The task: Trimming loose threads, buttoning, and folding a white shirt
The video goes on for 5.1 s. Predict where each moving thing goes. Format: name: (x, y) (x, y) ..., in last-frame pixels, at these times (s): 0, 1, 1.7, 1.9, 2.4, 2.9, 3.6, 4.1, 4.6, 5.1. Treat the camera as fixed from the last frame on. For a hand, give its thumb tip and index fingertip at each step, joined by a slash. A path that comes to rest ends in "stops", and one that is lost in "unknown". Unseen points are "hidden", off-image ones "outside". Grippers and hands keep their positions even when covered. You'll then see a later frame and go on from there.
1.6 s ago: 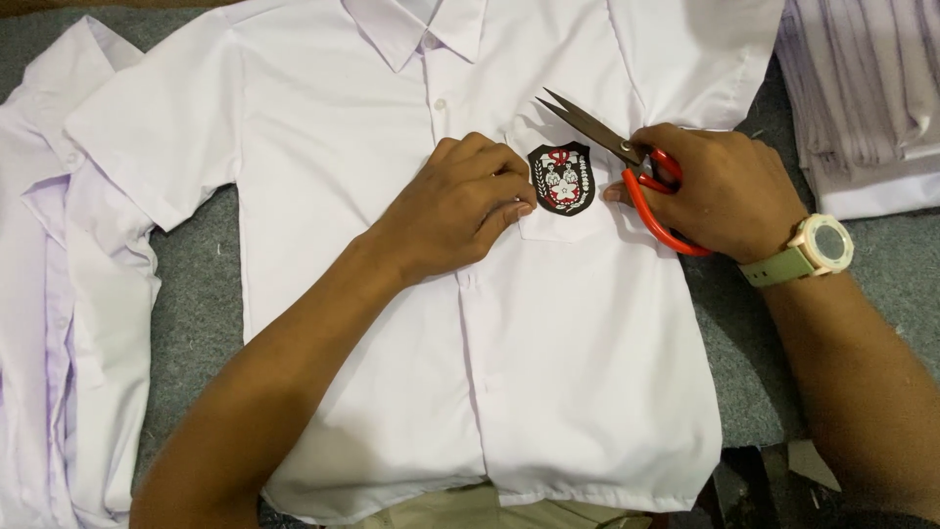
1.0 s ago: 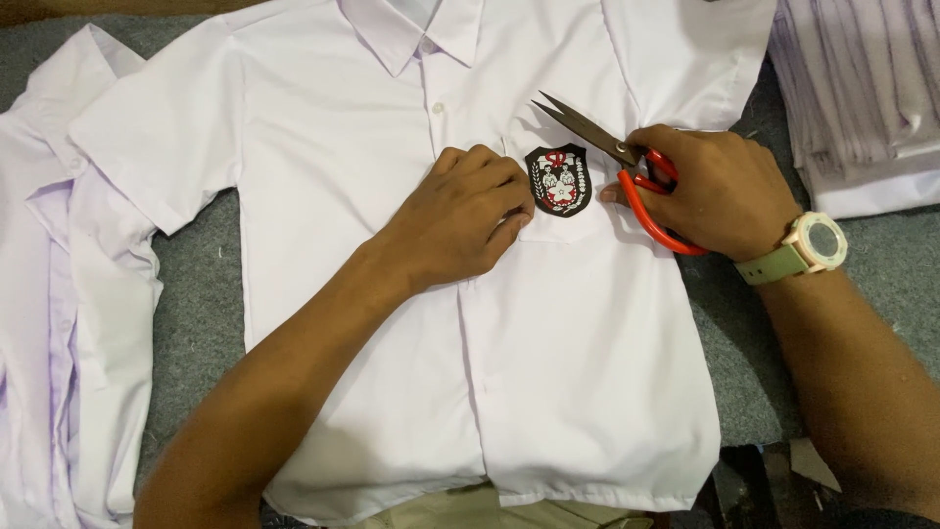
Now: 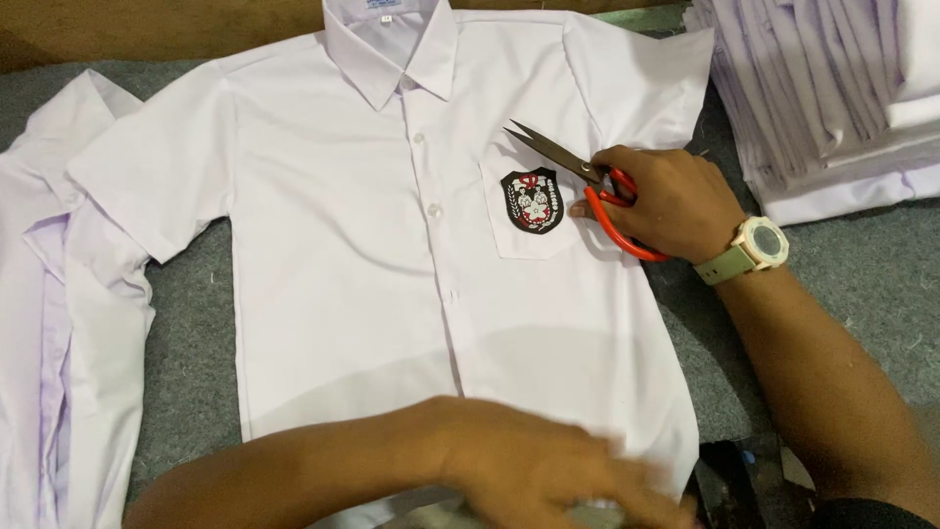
red-handled scissors: (590, 173) (585, 170) (586, 169) (587, 169) (595, 150) (518, 149) (555, 146) (559, 148) (550, 152) (546, 146)
left hand: outside (408, 196)/(418, 178) (435, 232)/(430, 176) (422, 218)/(417, 191) (419, 279)/(420, 249) (446, 299)/(448, 257) (433, 286)/(441, 251) (426, 296)/(443, 256) (116, 170)/(76, 148) (274, 177)/(294, 195)
right hand: (574, 210)/(599, 172) (571, 206)/(596, 169) (572, 206)/(598, 169) (570, 205)/(597, 169) (607, 184)/(606, 141) (541, 174)/(527, 137) (573, 176)/(580, 136) (593, 179)/(578, 128) (581, 184)/(572, 144) (470, 249)/(455, 234)

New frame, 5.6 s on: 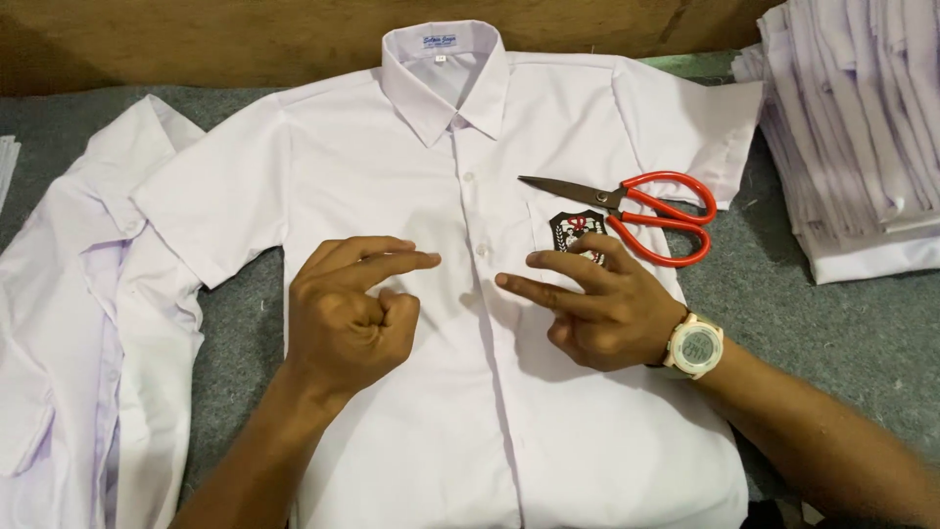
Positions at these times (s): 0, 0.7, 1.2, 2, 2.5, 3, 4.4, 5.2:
white short-sleeved shirt with pocket badge: (492, 298) (492, 298) (492, 298) (492, 298) (492, 298) (492, 298) (495, 289) (498, 263)
left hand: (386, 289)/(409, 302) outside unknown
right hand: (560, 304)/(505, 282) (513, 497)/(466, 441) (511, 500)/(467, 453) (511, 518)/(452, 411) (509, 476)/(462, 394) (618, 216)/(600, 200) (630, 73)/(630, 59) (660, 15)/(672, 19)

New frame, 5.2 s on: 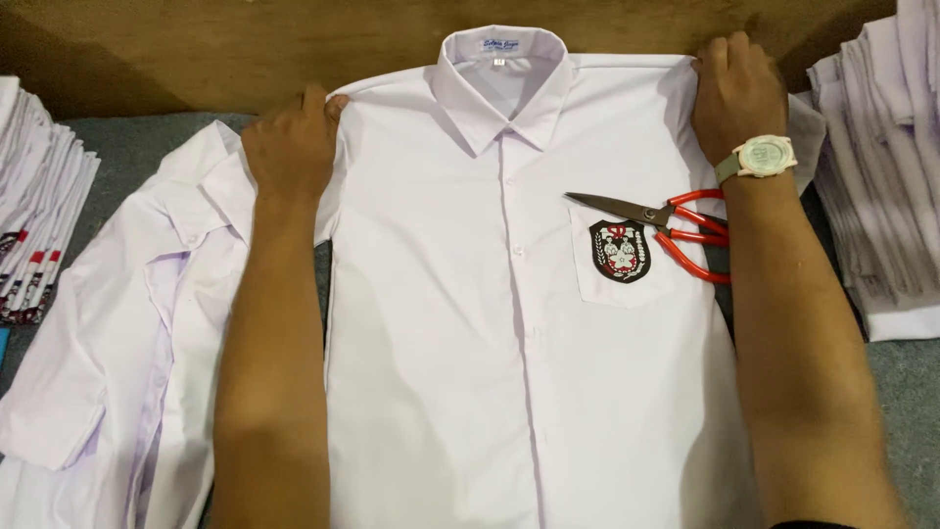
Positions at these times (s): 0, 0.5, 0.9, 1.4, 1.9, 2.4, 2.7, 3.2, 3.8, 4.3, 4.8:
white short-sleeved shirt with pocket badge: (526, 294) (522, 309) (522, 329) (516, 327) (515, 310) (519, 301) stops
left hand: (340, 100)/(314, 111) (506, 360)/(536, 323) outside outside (499, 187)/(510, 150) (494, 129)/(497, 120) (494, 130)/(498, 122) (495, 132)/(502, 128) (498, 146)/(493, 122) (500, 147)/(491, 94) (491, 135)/(498, 99)
right hand: (700, 62)/(712, 66) (578, 207)/(574, 190) (495, 233)/(501, 198) (506, 224)/(497, 200) (515, 227)/(517, 217) (459, 332)/(470, 259) (458, 338)/(470, 259) (455, 336)/(474, 267) stops

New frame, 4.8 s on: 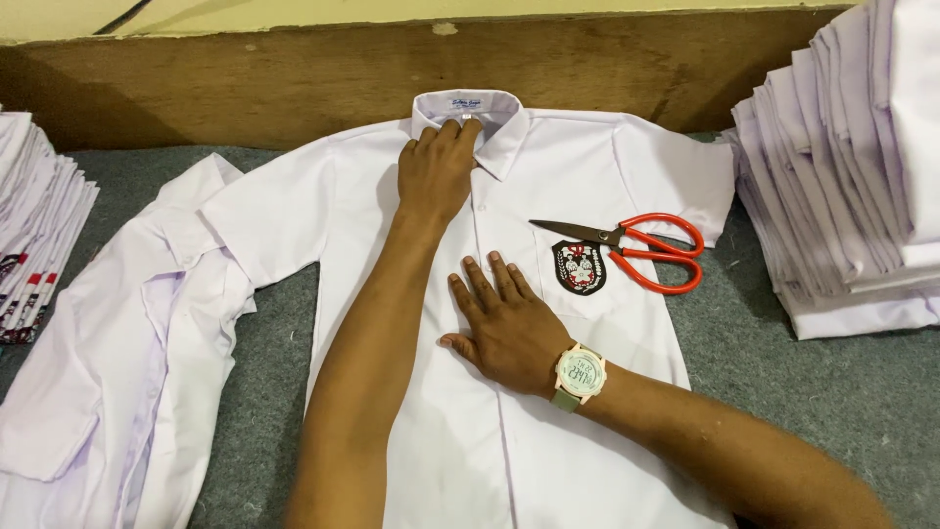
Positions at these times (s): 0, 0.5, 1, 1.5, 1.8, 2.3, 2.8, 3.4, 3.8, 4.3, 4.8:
white short-sleeved shirt with pocket badge: (492, 312) (491, 311) (492, 311) (494, 311) (493, 313) (494, 315) (494, 315) (509, 322) (505, 320) stops
left hand: (466, 164)/(471, 133) (464, 161)/(471, 165) (461, 158)/(469, 169) (442, 150)/(451, 134) (445, 154)/(454, 145) (478, 148)/(476, 105) (465, 317)/(475, 289) (492, 369)/(502, 341) (492, 364)/(498, 342) (501, 350)/(499, 344) (501, 340)/(502, 351)
right hand: (441, 338)/(452, 280) (442, 337)/(452, 280) (442, 336)/(451, 281) (448, 337)/(448, 289) (449, 337)/(446, 289) (445, 335)/(450, 292) (608, 251)/(600, 227) (547, 331)/(536, 317) (533, 345)/(522, 336) (521, 354)/(516, 347) (524, 354)/(523, 345)

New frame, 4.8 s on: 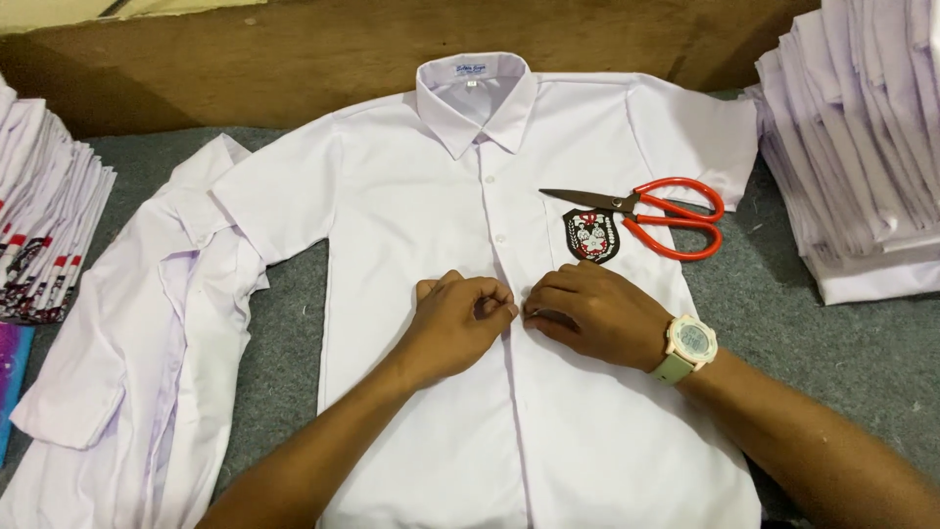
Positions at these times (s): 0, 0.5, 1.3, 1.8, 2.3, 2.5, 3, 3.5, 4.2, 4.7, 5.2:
left hand: (511, 307)/(513, 319) (508, 312)/(509, 321) (503, 315)/(506, 325) (502, 324)/(512, 314) (498, 321)/(509, 315) (503, 323)/(510, 313) (503, 324)/(505, 313) (520, 332)/(517, 317) (568, 479)/(607, 391) unknown
right hand: (535, 322)/(535, 313) (535, 321)/(533, 311) (537, 322)/(534, 314) (539, 327)/(531, 323) (537, 326)/(522, 320) (537, 326)/(532, 320) (534, 324)/(532, 314) (536, 313)/(535, 308) (542, 298)/(530, 301) (537, 318)/(513, 305) (515, 310)/(515, 310)

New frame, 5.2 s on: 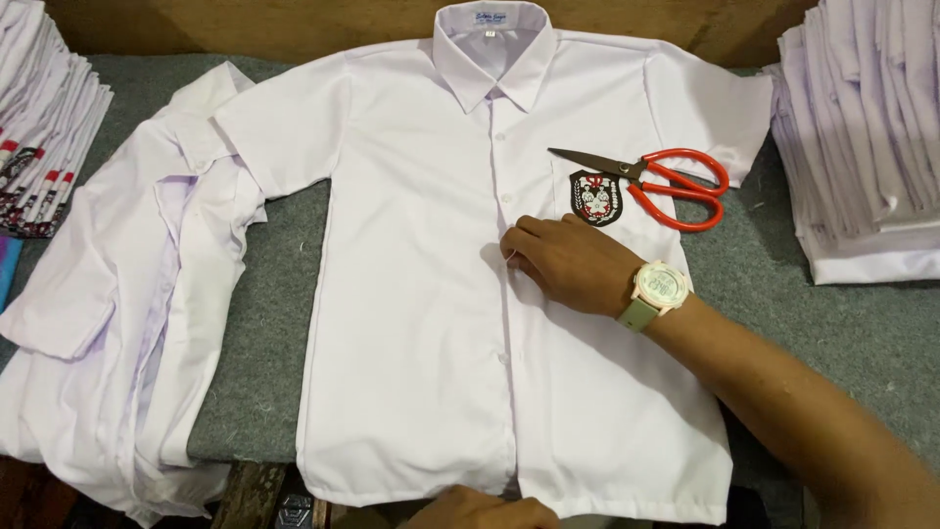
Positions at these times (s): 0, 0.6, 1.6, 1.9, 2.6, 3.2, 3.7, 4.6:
white short-sleeved shirt with pocket badge: (511, 254) (510, 256) (506, 243) stops
left hand: outside (526, 486)/(543, 444) (501, 272)/(500, 265) (502, 271)/(498, 260) (501, 265)/(493, 253) (502, 261)/(493, 252) (503, 263)/(494, 254) (494, 257)/(486, 244)
right hand: (514, 259)/(514, 261) (532, 255)/(535, 261) (516, 264)/(517, 262) (520, 265)/(519, 264) (522, 265)/(516, 262) (529, 270)/(523, 265) stops

